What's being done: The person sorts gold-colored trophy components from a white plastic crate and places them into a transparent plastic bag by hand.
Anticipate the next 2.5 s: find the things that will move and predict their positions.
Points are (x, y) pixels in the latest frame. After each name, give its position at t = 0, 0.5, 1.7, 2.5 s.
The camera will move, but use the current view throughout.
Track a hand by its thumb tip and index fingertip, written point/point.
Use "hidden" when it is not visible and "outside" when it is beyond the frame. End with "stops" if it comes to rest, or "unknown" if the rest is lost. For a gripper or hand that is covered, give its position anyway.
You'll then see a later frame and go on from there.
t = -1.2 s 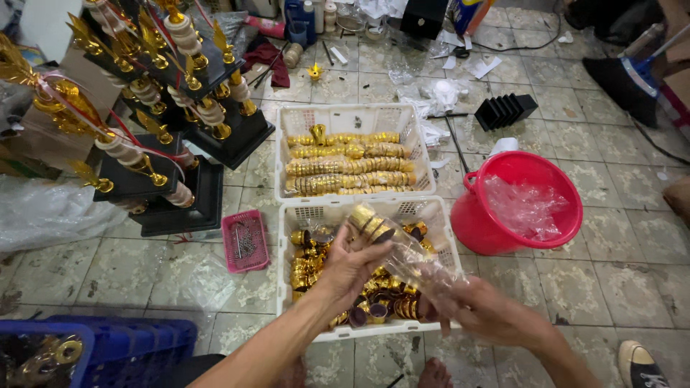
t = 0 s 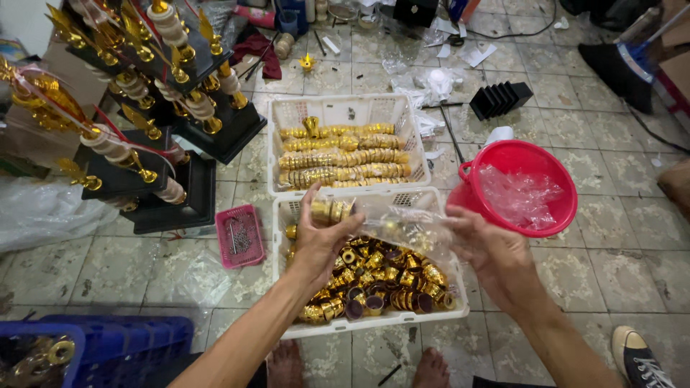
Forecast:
clear plastic bag with stacked gold parts: (384, 221) (397, 218) (383, 199) (362, 196)
left hand: (358, 219)/(318, 185) (368, 231)/(350, 187) (361, 207)/(351, 178) (335, 199)/(323, 178)
right hand: (472, 219)/(450, 217) (453, 235)/(441, 230) (379, 262)/(383, 258) (455, 193)/(460, 174)

